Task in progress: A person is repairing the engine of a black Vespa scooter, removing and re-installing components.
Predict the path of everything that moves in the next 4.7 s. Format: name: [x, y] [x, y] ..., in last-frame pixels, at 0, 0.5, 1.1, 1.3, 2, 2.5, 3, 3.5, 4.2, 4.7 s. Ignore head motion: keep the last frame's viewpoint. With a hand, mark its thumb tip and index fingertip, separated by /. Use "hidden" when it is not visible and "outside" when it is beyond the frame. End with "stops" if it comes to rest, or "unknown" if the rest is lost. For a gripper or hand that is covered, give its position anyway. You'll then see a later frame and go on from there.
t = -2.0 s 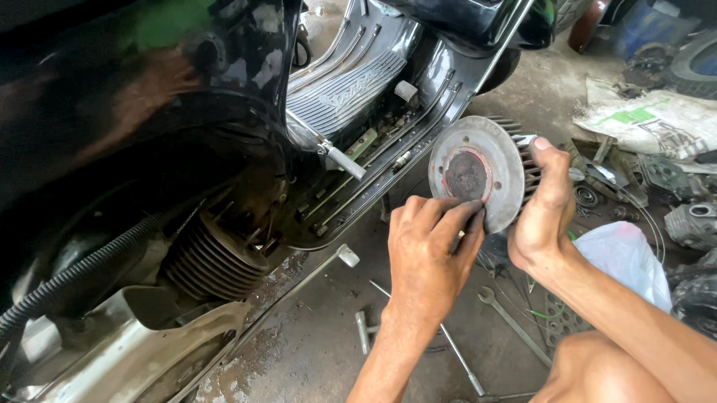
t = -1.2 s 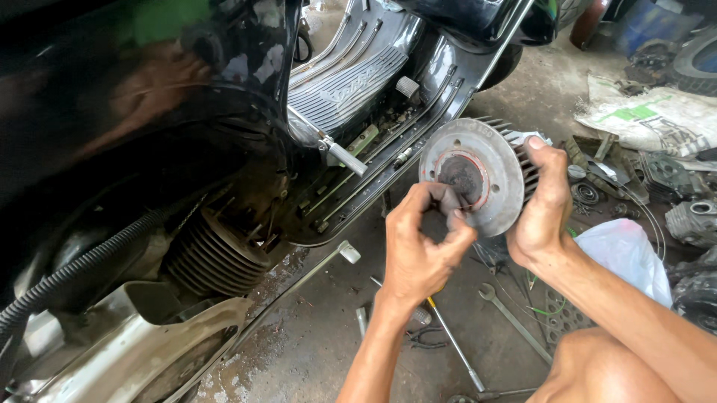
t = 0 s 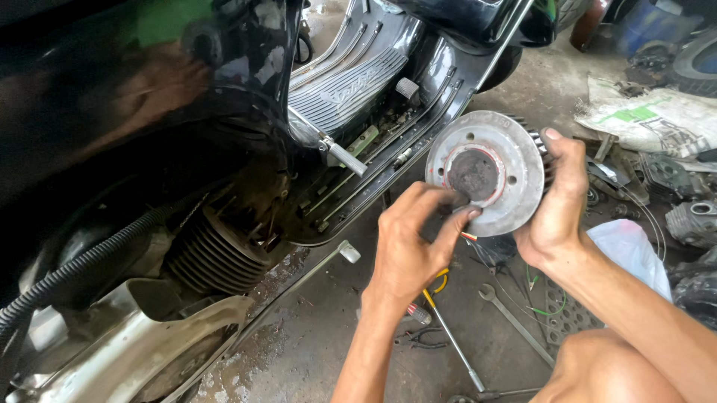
round finned metal cylinder head: [487, 174] [487, 175] [488, 177] [493, 175] [484, 178] [485, 178] [480, 181] [482, 177] [492, 170] [470, 214]
left hand: [475, 212]/[460, 200] [472, 213]/[468, 205] [443, 210]/[438, 206] [408, 204]/[404, 206] [472, 215]/[456, 197] [480, 214]/[471, 210] [464, 201]/[459, 173] [485, 205]/[483, 196] [418, 197]/[421, 200] [487, 205]/[428, 149]
right hand: [554, 135]/[527, 151] [556, 142]/[528, 154] [555, 130]/[520, 146] [564, 134]/[540, 149] [548, 135]/[508, 151] [546, 137]/[519, 150] [542, 147]/[518, 148] [545, 141]/[519, 158] [567, 128]/[526, 147] [504, 155]/[478, 187]

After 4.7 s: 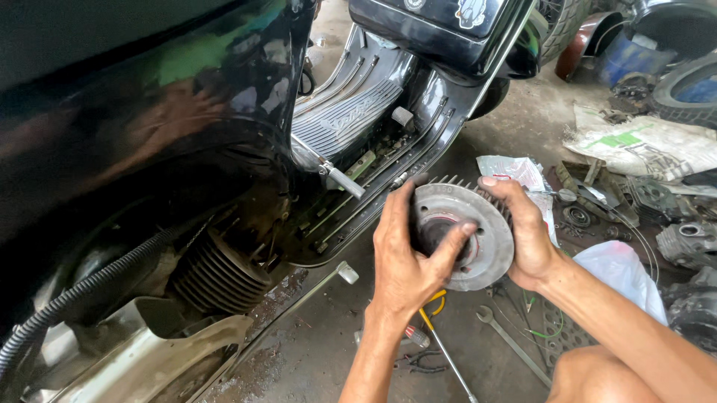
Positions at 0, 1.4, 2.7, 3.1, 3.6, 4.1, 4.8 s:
left hand: [476, 225]/[421, 174] [456, 219]/[424, 177] [449, 213]/[425, 175] [425, 213]/[422, 174] [442, 215]/[428, 179] [432, 232]/[424, 182] [431, 207]/[425, 178]
right hand: [492, 179]/[470, 209] [480, 176]/[464, 205] [478, 178]/[457, 205] [482, 178]/[460, 205] [481, 178]/[459, 206] [479, 179]/[461, 208] [499, 167]/[474, 191]

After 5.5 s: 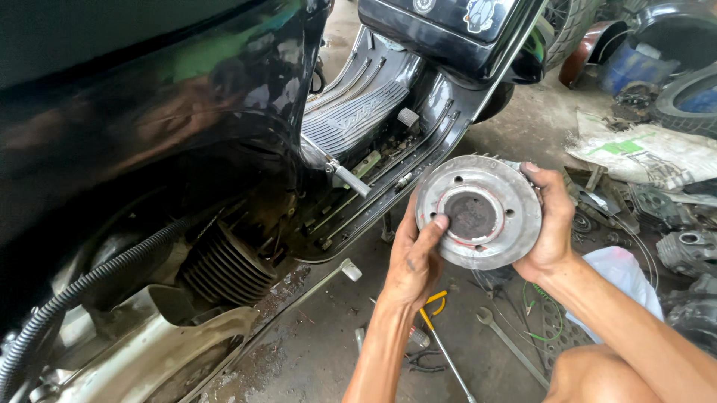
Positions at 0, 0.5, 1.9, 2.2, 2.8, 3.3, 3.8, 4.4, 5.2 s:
round finned metal cylinder head: [478, 212] [477, 212] [478, 209] [479, 213] [487, 213] [484, 208] [482, 216] [475, 219] [484, 225]
left hand: [451, 215]/[434, 172] [444, 211]/[432, 172] [447, 215]/[437, 178] [455, 227]/[440, 183] [477, 251]/[447, 178] [439, 209]/[433, 177] [470, 220]/[437, 192] [452, 228]/[434, 199] [443, 225]/[440, 201]
right hand: [532, 159]/[505, 180] [530, 158]/[498, 180] [525, 156]/[500, 181] [528, 161]/[505, 183] [533, 160]/[508, 180] [523, 158]/[494, 177] [526, 166]/[496, 186] [517, 162]/[489, 184] [520, 165]/[497, 193]

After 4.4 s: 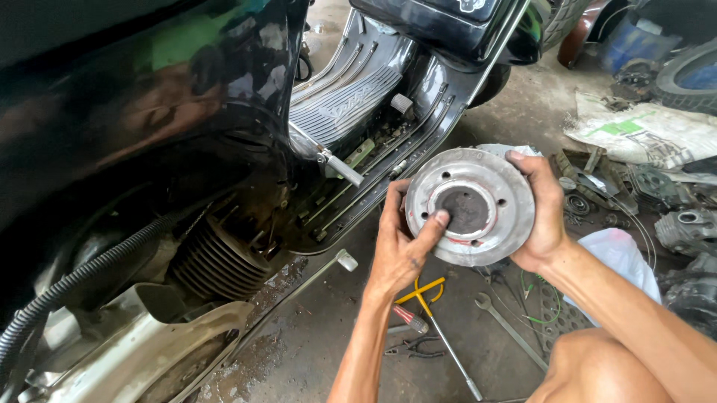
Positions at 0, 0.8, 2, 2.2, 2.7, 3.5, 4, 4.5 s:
round finned metal cylinder head: [469, 206] [479, 212] [473, 201] [472, 185] [468, 181] [481, 165] [472, 172] [466, 176]
left hand: [446, 216]/[428, 187] [437, 213]/[434, 189] [450, 224]/[428, 169] [454, 214]/[403, 151] [416, 186]/[418, 183] [447, 237]/[444, 238] [387, 294]/[392, 294] [443, 209]/[424, 202]
right hand: [513, 146]/[484, 169] [516, 149]/[492, 179] [518, 144]/[495, 165] [527, 139]/[502, 158] [521, 138]/[496, 153] [538, 131]/[503, 135] [533, 135]/[504, 147] [513, 133]/[481, 147]

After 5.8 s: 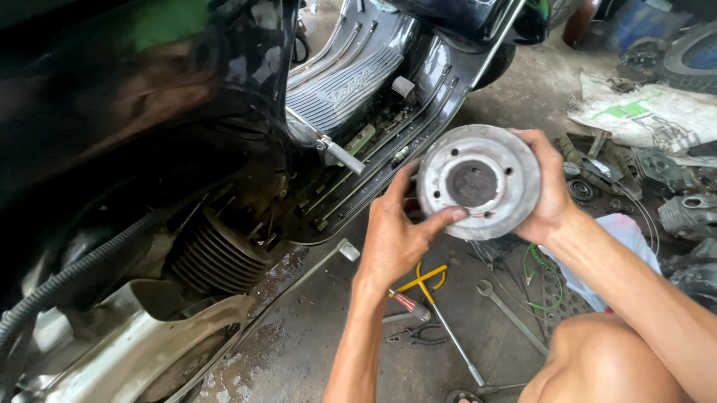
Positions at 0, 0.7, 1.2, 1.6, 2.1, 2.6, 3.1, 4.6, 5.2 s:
round finned metal cylinder head: [478, 182] [478, 179] [485, 181] [488, 173] [484, 174] [493, 172] [488, 173] [461, 166] [471, 167]
left hand: [471, 213]/[425, 159] [437, 189]/[418, 148] [454, 201]/[425, 146] [470, 209]/[425, 141] [464, 210]/[418, 147] [475, 211]/[425, 142] [470, 214]/[417, 144] [424, 180]/[398, 147] [478, 223]/[404, 153]
right hand: [509, 122]/[483, 148] [532, 132]/[507, 152] [539, 134]/[518, 154] [544, 127]/[517, 146] [548, 141]/[512, 144] [558, 140]/[519, 140] [557, 137]/[525, 146] [496, 148]/[472, 134] [506, 141]/[479, 131]

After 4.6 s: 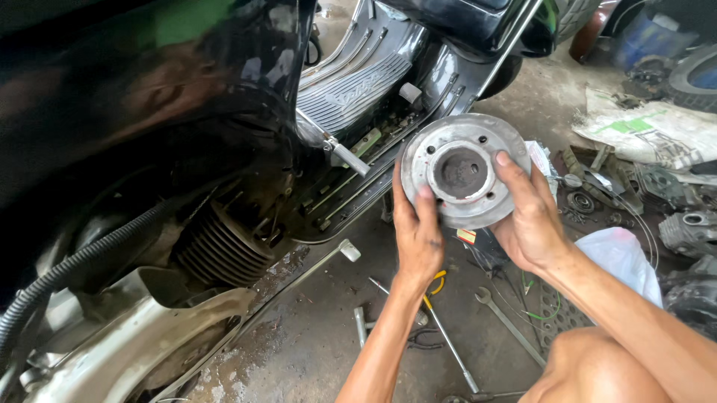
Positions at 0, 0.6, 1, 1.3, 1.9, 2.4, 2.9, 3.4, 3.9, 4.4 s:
round finned metal cylinder head: [465, 171] [474, 172] [476, 171] [472, 172] [469, 169] [468, 175] [459, 175] [453, 171] [469, 172] [429, 186]
left hand: [428, 183]/[404, 150] [479, 227]/[410, 156] [472, 210]/[413, 151] [500, 216]/[412, 153] [473, 197]/[411, 145] [497, 207]/[408, 149] [475, 219]/[404, 150] [472, 214]/[402, 147] [483, 210]/[416, 139] [441, 168]/[393, 152]
right hand: [500, 155]/[477, 141] [510, 149]/[484, 138] [513, 150]/[486, 136] [510, 151]/[488, 138] [522, 141]/[483, 124] [516, 148]/[479, 135] [479, 192]/[478, 142] [473, 174]/[468, 156] [481, 148]/[475, 158] [463, 202]/[451, 165]

